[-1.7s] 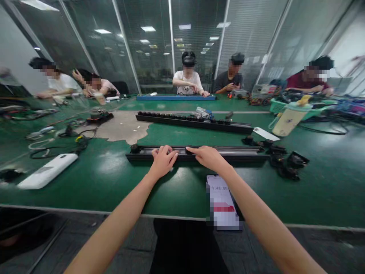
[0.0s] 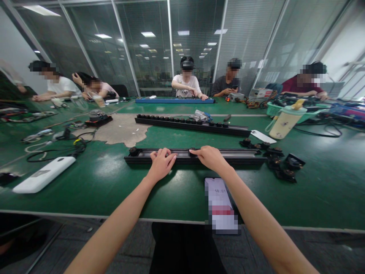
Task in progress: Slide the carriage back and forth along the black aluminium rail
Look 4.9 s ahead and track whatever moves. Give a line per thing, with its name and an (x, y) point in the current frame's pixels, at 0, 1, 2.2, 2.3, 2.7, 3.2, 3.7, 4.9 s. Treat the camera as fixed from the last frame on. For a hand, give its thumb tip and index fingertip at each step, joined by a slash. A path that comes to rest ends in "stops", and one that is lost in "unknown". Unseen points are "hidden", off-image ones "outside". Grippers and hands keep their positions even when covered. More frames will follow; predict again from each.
small black sliding carriage: (193, 153) (196, 153) (197, 152) (198, 152) (198, 152) (198, 152) (200, 153) (201, 153)
right hand: (199, 154)/(190, 151) (201, 153)/(192, 151) (203, 154)/(196, 151) (204, 153)/(196, 151) (209, 159)/(196, 152) (209, 157)/(196, 151) (208, 155)/(198, 152) (213, 158)/(199, 152)

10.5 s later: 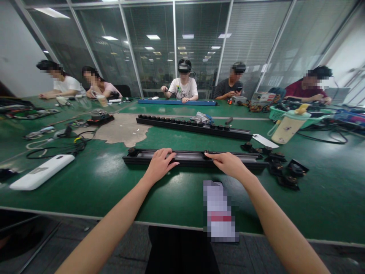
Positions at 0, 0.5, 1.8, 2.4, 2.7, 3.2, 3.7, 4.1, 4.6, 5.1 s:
left hand: (178, 163)/(177, 155) (183, 171)/(188, 154) stops
right hand: (215, 160)/(206, 154) (215, 160)/(206, 154) (214, 159)/(205, 154) (216, 158)/(207, 155) (218, 158)/(208, 155) (220, 158)/(209, 155) (214, 158)/(210, 154) (208, 157)/(213, 150) (209, 156)/(213, 152) (209, 156)/(214, 157)

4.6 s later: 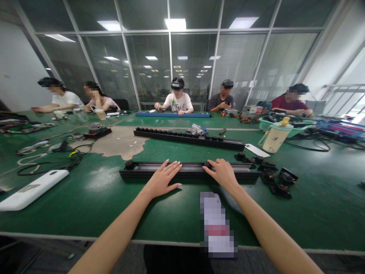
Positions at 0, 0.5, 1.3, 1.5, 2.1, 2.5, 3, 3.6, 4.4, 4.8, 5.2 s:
small black sliding carriage: (208, 166) (208, 166) (209, 166) (209, 166) (209, 166) (210, 166) (213, 167) (213, 165) (215, 165) stops
right hand: (206, 167)/(209, 163) (205, 167)/(211, 168) (206, 167)/(210, 168) (206, 167)/(210, 168) (206, 167)/(211, 169) (208, 167)/(212, 170) (211, 167)/(215, 170) (210, 167)/(212, 166) (213, 165)/(214, 163) stops

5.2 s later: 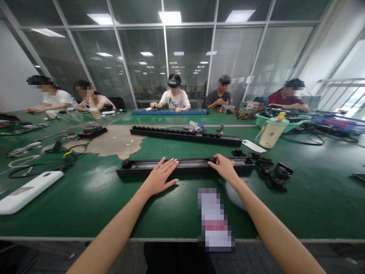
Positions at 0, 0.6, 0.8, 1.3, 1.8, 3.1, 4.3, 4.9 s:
small black sliding carriage: (213, 161) (216, 161) (216, 161) (216, 160) (216, 161) (219, 161) (222, 161) (224, 160)
right hand: (210, 162)/(213, 161) (212, 161)/(217, 162) (212, 162)/(217, 163) (212, 161)/(220, 159) (211, 161)/(219, 165) (214, 161)/(223, 164) (218, 161)/(227, 163) (219, 161)/(228, 163)

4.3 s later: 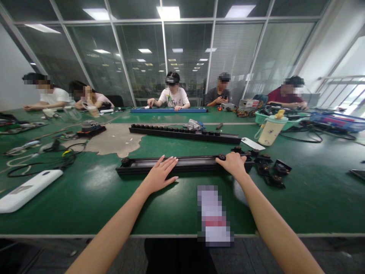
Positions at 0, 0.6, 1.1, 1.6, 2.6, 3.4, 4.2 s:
small black sliding carriage: (222, 158) (223, 158) (225, 158) (225, 158) (228, 158) stops
right hand: (217, 159)/(226, 161) (219, 159)/(227, 161) (220, 158)/(229, 160) (221, 158)/(229, 160) (222, 158)/(231, 160) (224, 158)/(233, 159) (224, 158)/(235, 158)

